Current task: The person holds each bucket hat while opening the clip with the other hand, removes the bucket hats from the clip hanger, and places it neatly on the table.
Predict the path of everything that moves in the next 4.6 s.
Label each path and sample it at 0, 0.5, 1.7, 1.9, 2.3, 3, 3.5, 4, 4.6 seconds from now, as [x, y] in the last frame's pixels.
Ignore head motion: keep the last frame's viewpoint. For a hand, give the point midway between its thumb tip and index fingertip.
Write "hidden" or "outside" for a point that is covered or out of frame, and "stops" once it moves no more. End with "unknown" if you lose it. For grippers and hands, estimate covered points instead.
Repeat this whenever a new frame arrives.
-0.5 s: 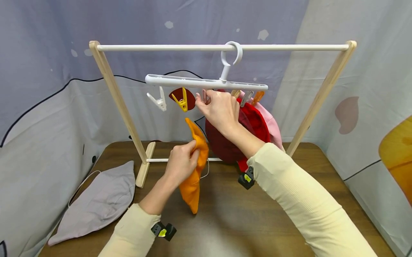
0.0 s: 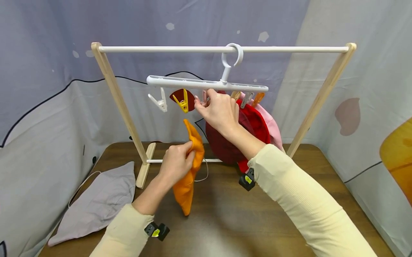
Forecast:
orange bucket hat: [190, 170] [181, 172] [155, 185] [148, 187] [137, 189] [139, 190] [151, 198] [158, 200] [155, 198]
left hand: [193, 151] [187, 151] [158, 164] [153, 165] [144, 163] [146, 165] [161, 175] [171, 179] [179, 193]

